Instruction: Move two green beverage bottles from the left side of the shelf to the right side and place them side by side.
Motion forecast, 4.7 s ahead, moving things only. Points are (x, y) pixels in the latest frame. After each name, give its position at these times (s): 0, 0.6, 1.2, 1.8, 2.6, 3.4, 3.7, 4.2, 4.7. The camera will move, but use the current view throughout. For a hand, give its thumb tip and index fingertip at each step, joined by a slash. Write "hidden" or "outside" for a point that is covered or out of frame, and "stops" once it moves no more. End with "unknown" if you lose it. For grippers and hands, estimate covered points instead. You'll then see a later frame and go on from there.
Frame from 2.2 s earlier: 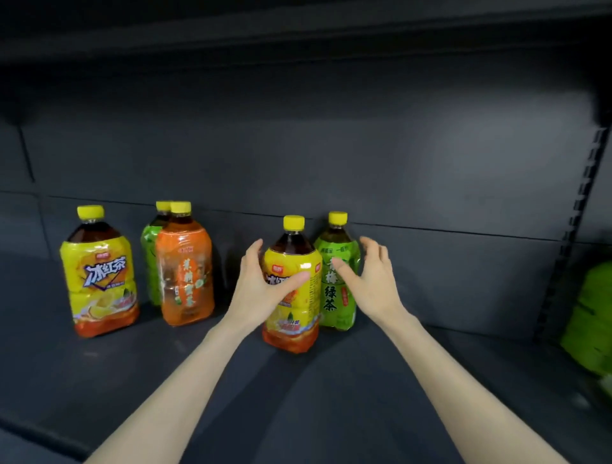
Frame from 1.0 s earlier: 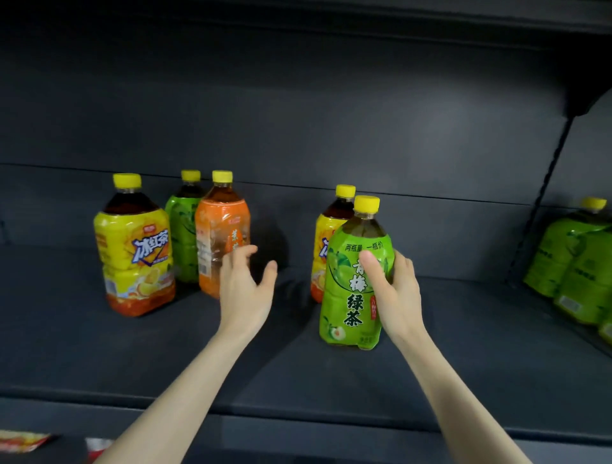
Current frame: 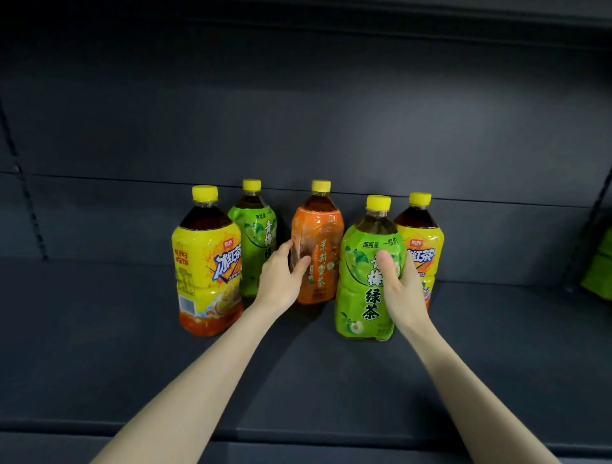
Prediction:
green plum tea bottle: (370, 271) (317, 267) (317, 265) (324, 267) (349, 288) hidden hidden outside outside
green plum tea bottle: (252, 239) (252, 239) (252, 239) (260, 249) (274, 286) outside outside outside outside
yellow-label iced tea bottle: (208, 263) (207, 254) (193, 238) (192, 241) (192, 241) hidden hidden hidden hidden
orange jasmine tea bottle: (317, 244) (311, 233) (311, 233) (311, 233) (311, 233) (311, 233) hidden hidden hidden
left hand: (309, 254)/(290, 233) (236, 257)/(171, 215) (220, 228)/(176, 201) (274, 232)/(243, 192) (290, 266)/(269, 253) unknown
right hand: (376, 244)/(381, 239) (323, 245)/(329, 242) (326, 245)/(328, 242) (332, 245)/(332, 243) (360, 251)/(366, 248) unknown

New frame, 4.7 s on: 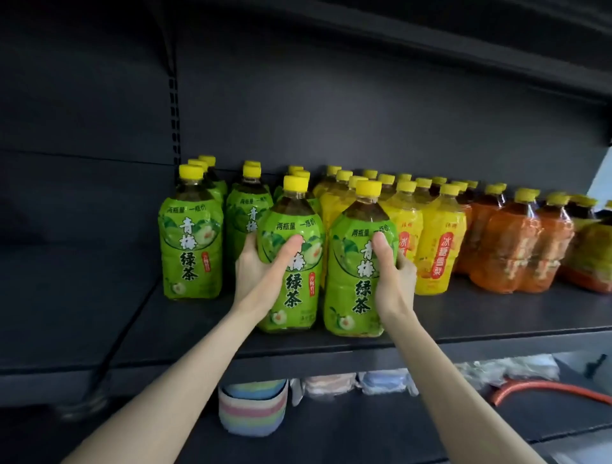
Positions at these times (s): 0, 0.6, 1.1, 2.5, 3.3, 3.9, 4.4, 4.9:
green plum tea bottle: (361, 261) (363, 258) (363, 258) (287, 264) (240, 247) (249, 245) (249, 238) (249, 237)
green plum tea bottle: (290, 256) (299, 243) (304, 240) (309, 234) stops
left hand: (304, 233)/(279, 223) (300, 223)/(269, 212) (297, 228)/(272, 216) (200, 230)/(162, 224) (187, 225)/(165, 217) (197, 232)/(173, 223) stops
right hand: (375, 231)/(382, 236) (377, 237)/(368, 239) (377, 237)/(368, 235) (300, 237)/(317, 232) (242, 225)/(266, 248) (243, 264)/(281, 240) (244, 264)/(274, 230) (243, 262)/(274, 233)

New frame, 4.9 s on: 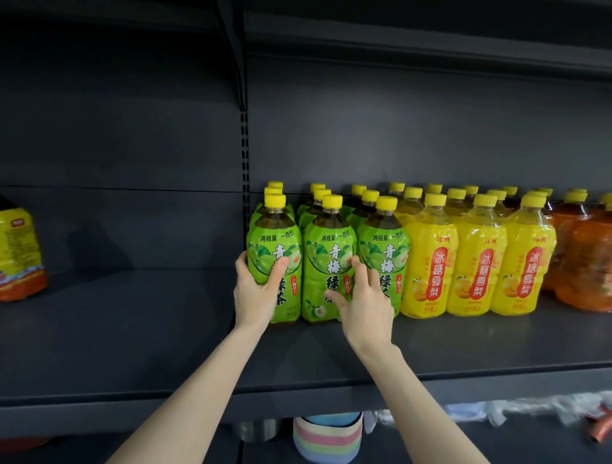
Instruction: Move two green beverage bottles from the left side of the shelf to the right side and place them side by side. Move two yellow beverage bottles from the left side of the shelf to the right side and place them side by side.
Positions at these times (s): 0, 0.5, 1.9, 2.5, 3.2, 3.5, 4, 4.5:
yellow-label iced tea bottle: (18, 247) (18, 247) (18, 247) outside outside outside outside outside
left hand: (283, 256)/(254, 247) (245, 275)/(239, 273) outside outside outside outside outside outside
right hand: (326, 286)/(353, 255) (317, 271)/(330, 257) outside/(3, 200) outside outside outside outside outside

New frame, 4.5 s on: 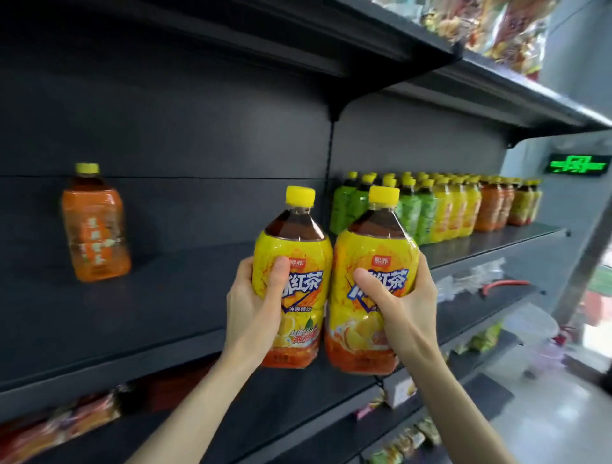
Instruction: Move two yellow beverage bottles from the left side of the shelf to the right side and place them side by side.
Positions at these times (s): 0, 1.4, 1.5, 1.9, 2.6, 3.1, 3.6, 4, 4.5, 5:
yellow-label iced tea bottle: (372, 283) (602, 220) (606, 218) (583, 214) (562, 205) (556, 204) stops
yellow-label iced tea bottle: (292, 279) (570, 212) (572, 213) (566, 207) (559, 200) (550, 202) (539, 201) (523, 199) (514, 197) (516, 197)
left hand: (287, 253)/(281, 258) (564, 202)/(552, 201) (566, 203)/(553, 202) (558, 199)/(547, 200) (551, 195)/(532, 197) (536, 201)/(524, 201) (526, 207)/(512, 207) (510, 204)/(498, 205) (501, 202)/(487, 203) (501, 202)/(484, 204)
right hand: (357, 276)/(383, 242) (603, 211)/(608, 203) (609, 209)/(611, 202) (581, 208)/(583, 201) (562, 200)/(553, 194) (557, 202)/(542, 195) stops

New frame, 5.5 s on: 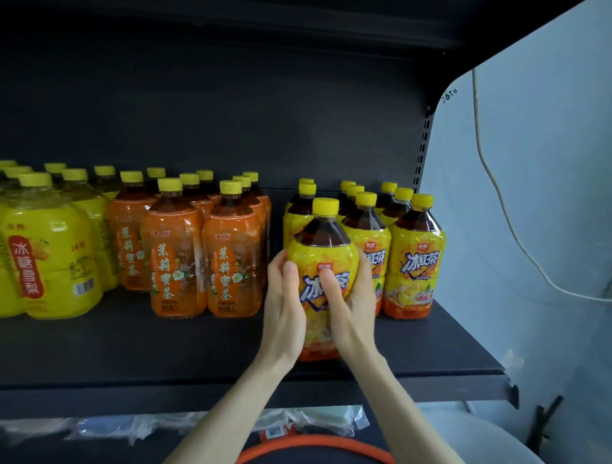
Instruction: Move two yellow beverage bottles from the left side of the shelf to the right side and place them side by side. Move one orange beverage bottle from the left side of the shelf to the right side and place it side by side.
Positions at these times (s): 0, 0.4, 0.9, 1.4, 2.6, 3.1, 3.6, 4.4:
yellow-label iced tea bottle: (321, 280) (300, 270) (303, 258) (305, 254) (312, 255) stops
left hand: (292, 258)/(303, 239) (305, 252)/(281, 243) (309, 250)/(285, 232) (316, 244)/(289, 231) outside outside outside outside
right hand: (324, 264)/(344, 241) (355, 253)/(364, 231) (347, 255)/(364, 217) (345, 255)/(362, 219) outside outside outside outside

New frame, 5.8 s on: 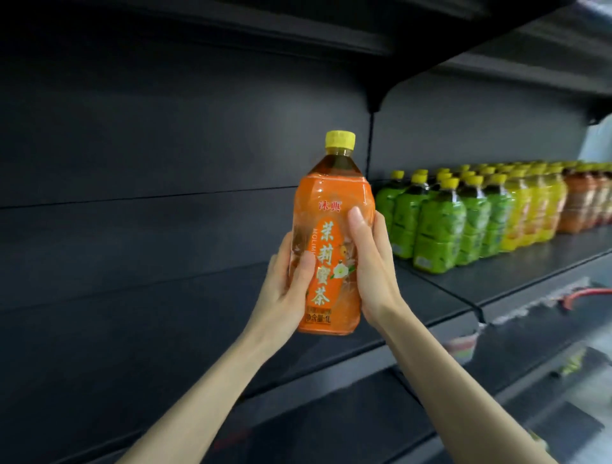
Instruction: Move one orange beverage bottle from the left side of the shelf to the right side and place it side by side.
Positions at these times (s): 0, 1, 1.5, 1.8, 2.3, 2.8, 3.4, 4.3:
orange jasmine tea bottle: (332, 236) outside outside outside (590, 204) (575, 202) (568, 201) (570, 200)
left hand: (318, 246)/(314, 223) outside (599, 207)/(582, 192) (576, 206)/(569, 176) (564, 209)/(563, 177) (563, 207)/(564, 175) (562, 209)/(562, 178) (564, 209)/(570, 175)
right hand: (349, 212)/(342, 203) outside outside outside (602, 195)/(587, 189) (584, 211)/(579, 200) (574, 209)/(573, 200) (566, 210)/(571, 180)

